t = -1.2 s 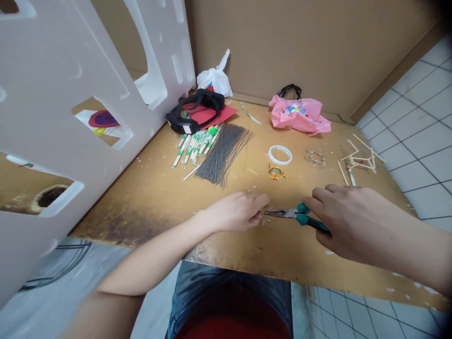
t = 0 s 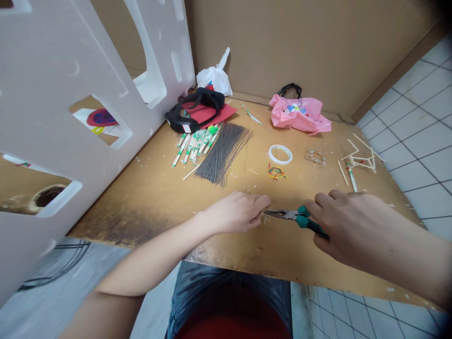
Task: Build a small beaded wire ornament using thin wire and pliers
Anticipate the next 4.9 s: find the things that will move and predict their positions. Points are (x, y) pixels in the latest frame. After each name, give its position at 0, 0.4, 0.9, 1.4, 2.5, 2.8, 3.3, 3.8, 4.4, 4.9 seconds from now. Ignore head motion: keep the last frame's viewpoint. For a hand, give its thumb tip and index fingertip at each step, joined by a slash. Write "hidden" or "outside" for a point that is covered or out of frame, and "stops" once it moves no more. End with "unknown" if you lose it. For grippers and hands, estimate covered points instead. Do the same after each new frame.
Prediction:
teal-handled needle-nose pliers: (301, 217) (300, 216) (312, 209) (324, 209) (334, 194) stops
beaded wire ornament: (263, 219) (263, 216) (266, 181) (271, 189) (281, 192) (279, 192) (279, 192) (277, 197) (279, 201) (280, 200)
left hand: (257, 212)/(262, 211) (257, 210)/(261, 209) (256, 195)/(266, 182) (256, 192)/(264, 182) (260, 196)/(273, 177) (265, 194)/(267, 176) (265, 193)/(261, 179) (267, 194)/(264, 187) (269, 198)/(266, 188) (268, 198)/(265, 188)
right hand: (317, 224)/(322, 223) (313, 222)/(317, 222) (324, 221)/(306, 210) (329, 220)/(314, 205) (289, 190)/(282, 181) (291, 191)/(289, 182) (292, 190)/(290, 180) (289, 193)/(286, 182) (290, 193)/(287, 190) (292, 191)/(290, 190)

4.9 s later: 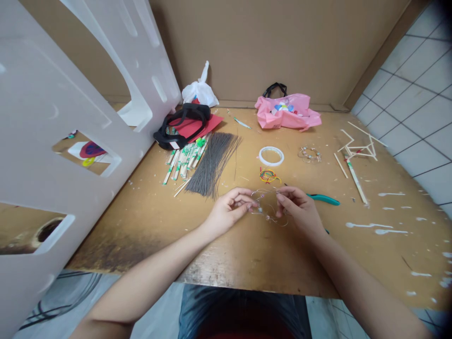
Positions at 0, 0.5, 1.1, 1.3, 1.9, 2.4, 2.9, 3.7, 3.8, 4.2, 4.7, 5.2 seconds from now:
teal-handled needle-nose pliers: (314, 198) (314, 198) (314, 198) (314, 198) (314, 198) (302, 204) stops
beaded wire ornament: (267, 207) (267, 210) (264, 209) (262, 207) (247, 207) (241, 213) (243, 218) (246, 219) (245, 220) (249, 219) (252, 223) (253, 222)
left hand: (253, 206)/(252, 196) (254, 209)/(255, 195) (255, 205)/(252, 202) (253, 200)/(249, 201) (242, 188)/(240, 196) (241, 189)/(238, 196) (245, 194)/(242, 201) (244, 194)/(242, 200) (245, 196)/(243, 200) (248, 195)/(249, 202) (248, 196)/(250, 206) (246, 200)/(251, 200)
right hand: (278, 195)/(278, 195) (275, 197)/(276, 196) (275, 198)/(275, 196) (272, 199)/(273, 197) (256, 216)/(260, 211) (300, 220)/(302, 194) (264, 218)/(262, 206) (251, 212)/(253, 213) (252, 212)/(253, 211) (255, 211)/(255, 209) (259, 209)/(254, 205) (258, 210)/(255, 209)

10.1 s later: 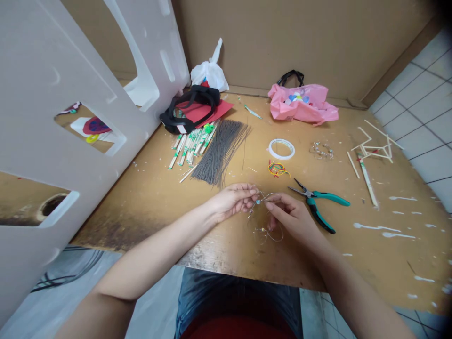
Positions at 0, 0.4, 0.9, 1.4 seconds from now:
left hand: (261, 193)/(257, 194) (260, 192)/(257, 193) (262, 190)/(257, 194) (267, 205)/(265, 203)

